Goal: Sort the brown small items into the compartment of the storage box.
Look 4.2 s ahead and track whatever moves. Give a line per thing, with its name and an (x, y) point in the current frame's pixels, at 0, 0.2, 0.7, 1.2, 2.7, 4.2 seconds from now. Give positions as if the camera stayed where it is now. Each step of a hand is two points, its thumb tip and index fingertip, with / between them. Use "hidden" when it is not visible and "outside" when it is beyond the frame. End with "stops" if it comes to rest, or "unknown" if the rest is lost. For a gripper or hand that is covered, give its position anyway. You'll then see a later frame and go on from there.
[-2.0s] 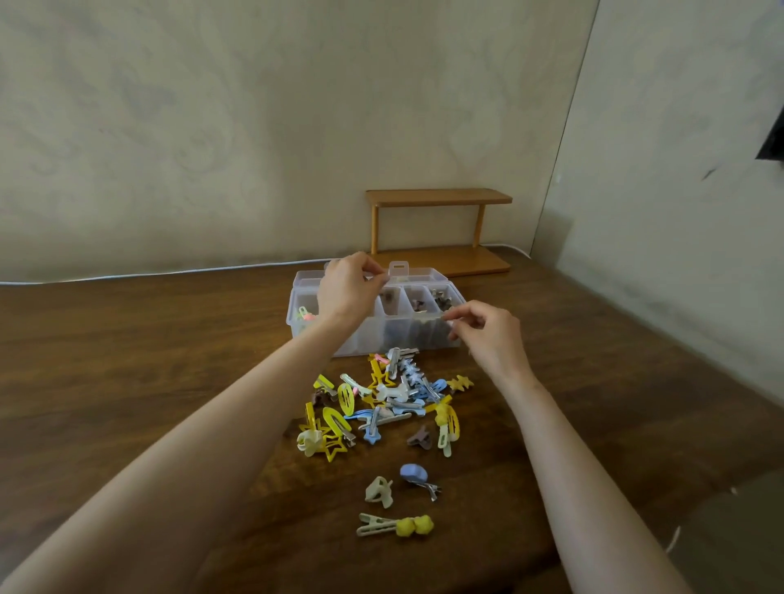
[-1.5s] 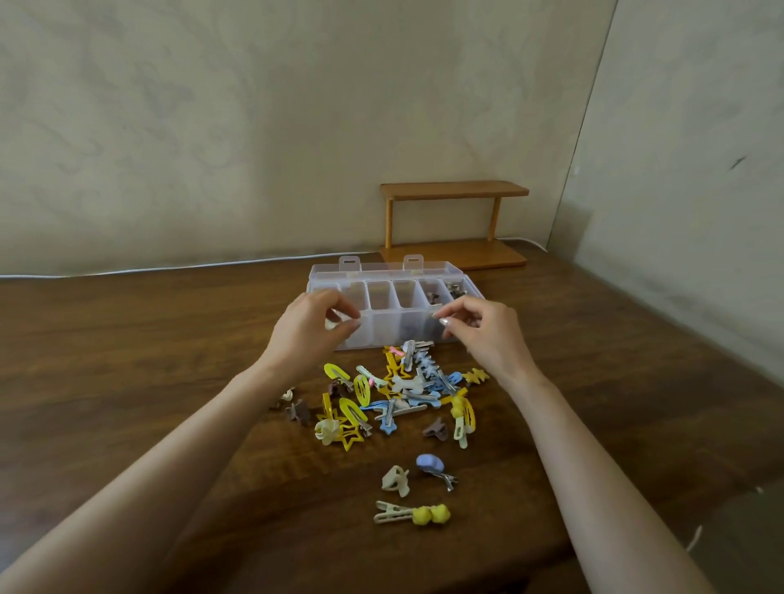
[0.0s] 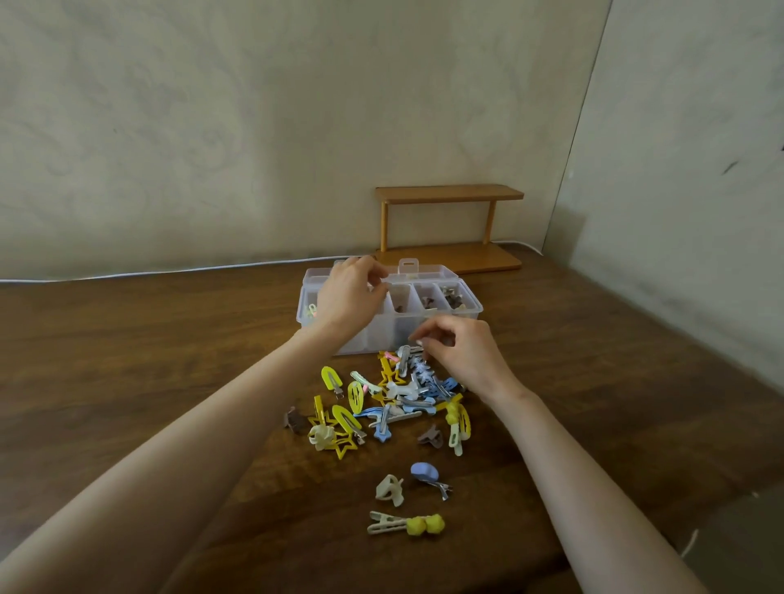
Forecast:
small dark brown claw clip: (295, 420) (295, 420) (297, 419) (333, 369) hidden hidden
cream claw clip: (277, 398) (277, 398) (277, 398) (277, 398) (332, 366) hidden
tan toothed claw clip: (261, 409) (261, 409) (261, 409) (261, 409) hidden (314, 372)
left hand: (384, 279)/(384, 271) (350, 303)/(354, 298) (295, 342)/(302, 339) (295, 356)/(300, 353) (321, 370)/(327, 357) (321, 391)/(323, 365)
right hand: (421, 339)/(410, 339) (412, 343)/(400, 342) (286, 407)/(289, 387) (342, 369)/(325, 357) (356, 348)/(352, 343) (374, 333)/(360, 326)

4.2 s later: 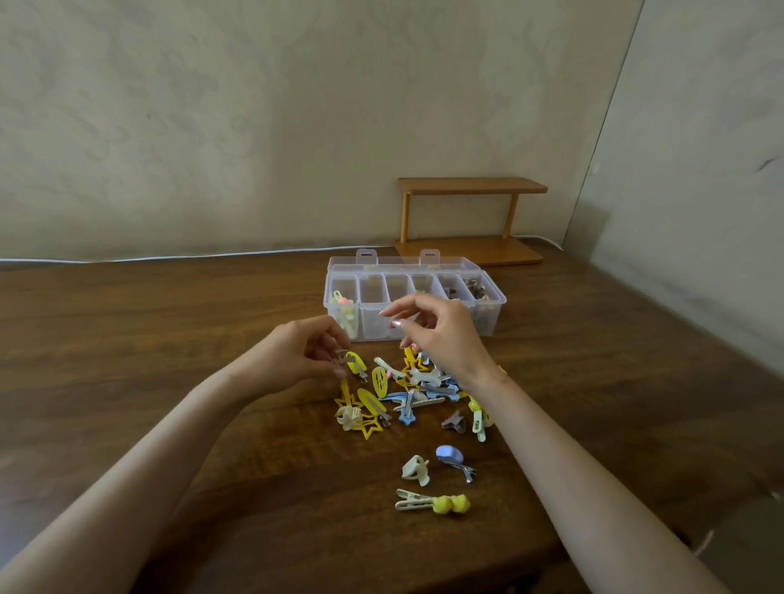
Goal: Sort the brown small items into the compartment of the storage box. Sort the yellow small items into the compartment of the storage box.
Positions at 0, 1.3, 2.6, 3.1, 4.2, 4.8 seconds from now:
small brown claw clip: (453, 421) (453, 421) (448, 376) (424, 275) hidden hidden
tan toothed claw clip: (341, 356) (424, 292) (422, 294) (422, 294) hidden hidden
left hand: (347, 374)/(349, 350) (350, 341)/(353, 335) (454, 381)/(452, 371) (429, 264)/(421, 263) (380, 384)/(376, 358) (379, 354)/(371, 351)
right hand: (399, 320)/(386, 313) (428, 282)/(437, 267) (473, 318)/(466, 317) (481, 316)/(472, 313) (410, 320)/(404, 320) (413, 319)/(406, 323)

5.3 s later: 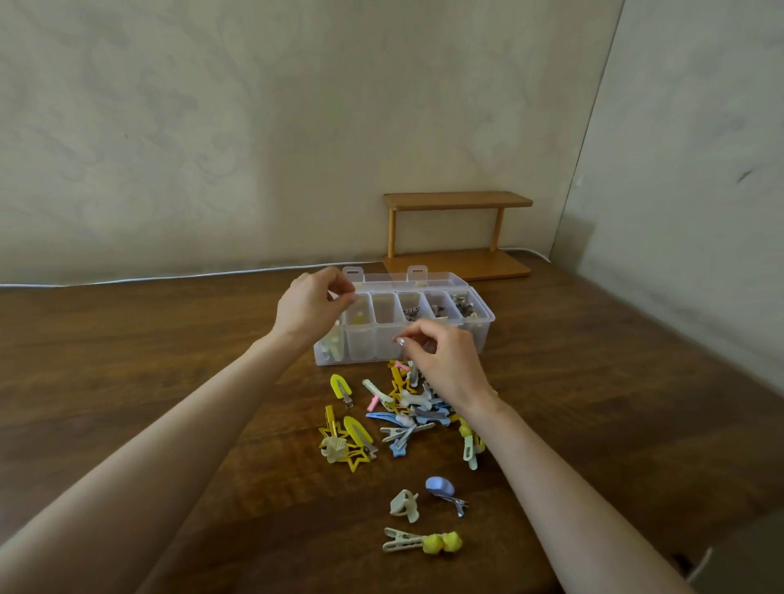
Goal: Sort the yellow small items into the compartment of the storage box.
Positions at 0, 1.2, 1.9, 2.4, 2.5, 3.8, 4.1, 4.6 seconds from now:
yellow oval hair clip: (341, 387) (337, 385) (351, 313) (360, 308) hidden hidden hidden hidden
yellow oval hair clip: (358, 432) (358, 432) (358, 432) (358, 432) (358, 432) (346, 410) (342, 405) (372, 310)
yellow star snap clip: (331, 424) (331, 424) (331, 424) (331, 424) (331, 424) (324, 405) (317, 401) (324, 388)
left hand: (354, 290)/(349, 289) (358, 391)/(358, 372) (356, 294)/(343, 298) (363, 294)/(360, 299) (362, 303)/(359, 304) (323, 382)/(313, 380) (317, 376)/(309, 372) (307, 371)/(307, 366)
right hand: (401, 338)/(397, 338) (395, 344)/(389, 347) (393, 344)/(388, 345) (395, 343)/(388, 344) (393, 345)/(387, 346) (348, 426)/(347, 402) (348, 408)/(359, 394) (386, 320)/(390, 323)

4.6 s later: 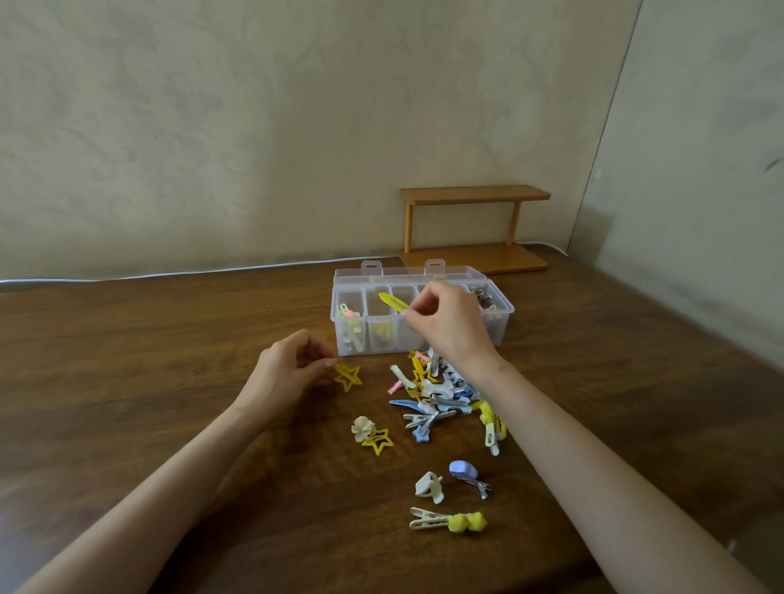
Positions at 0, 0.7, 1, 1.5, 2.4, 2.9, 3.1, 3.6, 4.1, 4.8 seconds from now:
yellow star snap clip: (348, 376) (345, 378) (345, 379) (346, 380) (362, 349) hidden hidden hidden hidden hidden
yellow star snap clip: (380, 441) (380, 441) (374, 441) (386, 406) hidden hidden hidden hidden hidden hidden
cream flower claw clip: (364, 429) (364, 429) (364, 429) (364, 429) (364, 429) (364, 429) (364, 429) (364, 429) (432, 351) (484, 291)
left hand: (331, 361)/(330, 356) (333, 360)/(332, 355) (334, 361)/(335, 357) (334, 360)/(337, 356) (347, 336)/(348, 331) (382, 291)/(388, 276) (378, 297)/(380, 283) (360, 341)/(366, 332) (358, 358)/(366, 349) (378, 376)/(386, 366)
right hand: (407, 312)/(411, 314) (376, 356)/(370, 352) (370, 455)/(365, 419) (385, 417)/(392, 402) (435, 305)/(430, 308) (443, 306)/(438, 307) (437, 308)/(431, 311) (380, 363)/(378, 359) (368, 404)/(362, 398) (487, 279)/(484, 278)

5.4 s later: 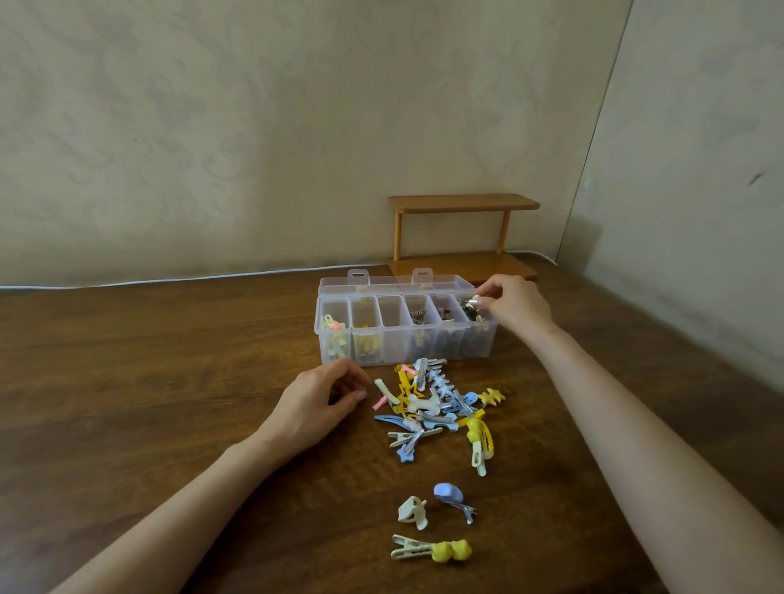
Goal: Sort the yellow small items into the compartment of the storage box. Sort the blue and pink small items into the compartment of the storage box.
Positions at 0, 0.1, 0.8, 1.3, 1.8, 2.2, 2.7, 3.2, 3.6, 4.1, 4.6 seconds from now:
blue snap clip: (469, 398) (469, 398) (469, 398) (469, 398) (469, 398) (467, 397) (469, 400) (460, 363) (395, 307) (368, 319) hidden
left hand: (363, 393)/(372, 381) (363, 393)/(372, 381) (363, 393)/(372, 381) (362, 394)/(372, 381) (367, 396)/(377, 384) (387, 390)/(396, 378) (430, 371)/(435, 361) (451, 368)/(444, 367) (373, 304)/(371, 309) (355, 297)/(344, 308) (373, 324)/(370, 321)
right hand: (475, 298)/(474, 294) (476, 297)/(478, 294) (476, 298)/(475, 299) (476, 300)/(471, 303) (500, 296)/(497, 290) (465, 400)/(472, 393) (464, 398)/(465, 388) (468, 360)/(471, 357) (469, 346)/(465, 345) (469, 352)/(465, 353) (457, 372)/(436, 363)

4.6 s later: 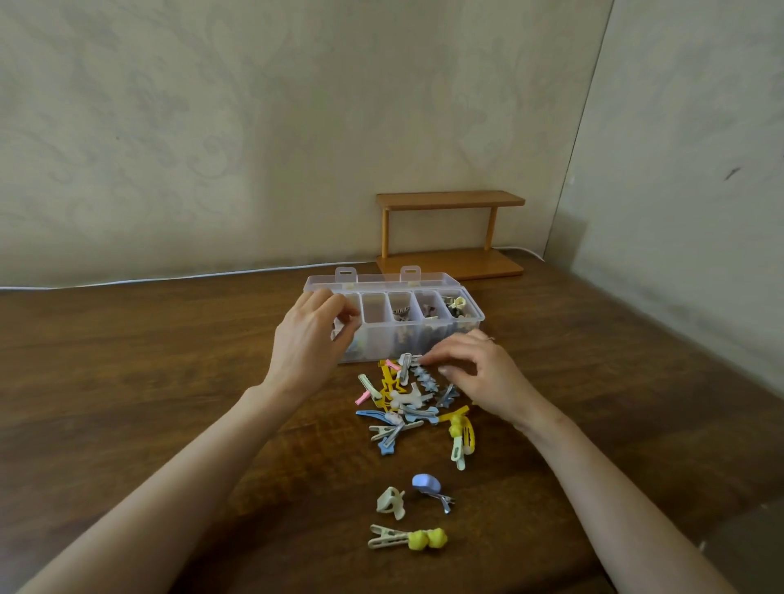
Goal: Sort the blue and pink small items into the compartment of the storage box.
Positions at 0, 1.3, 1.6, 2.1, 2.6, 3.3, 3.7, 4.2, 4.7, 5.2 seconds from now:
yellow star snap clip: (386, 375) (381, 370) (348, 305) (344, 317) hidden hidden hidden hidden hidden hidden
yellow star snap clip: (383, 400) (383, 400) (383, 400) (383, 400) (383, 400) (399, 391) (398, 375) (348, 314) (343, 319) (343, 319)
left hand: (356, 320)/(353, 317) (368, 359)/(365, 355) (333, 306)/(331, 302) (344, 294)/(348, 292) (351, 335)/(355, 323) (363, 369)/(370, 364) (392, 381)/(388, 376) (338, 318)/(329, 322) (345, 296)/(340, 287) (377, 398)/(371, 375)
right hand: (439, 366)/(419, 357) (426, 363)/(413, 356) (425, 360)/(417, 356) (427, 360)/(417, 358) (409, 386)/(401, 374) (404, 382)/(408, 380) (406, 376)/(407, 373) (412, 367)/(406, 366) stops

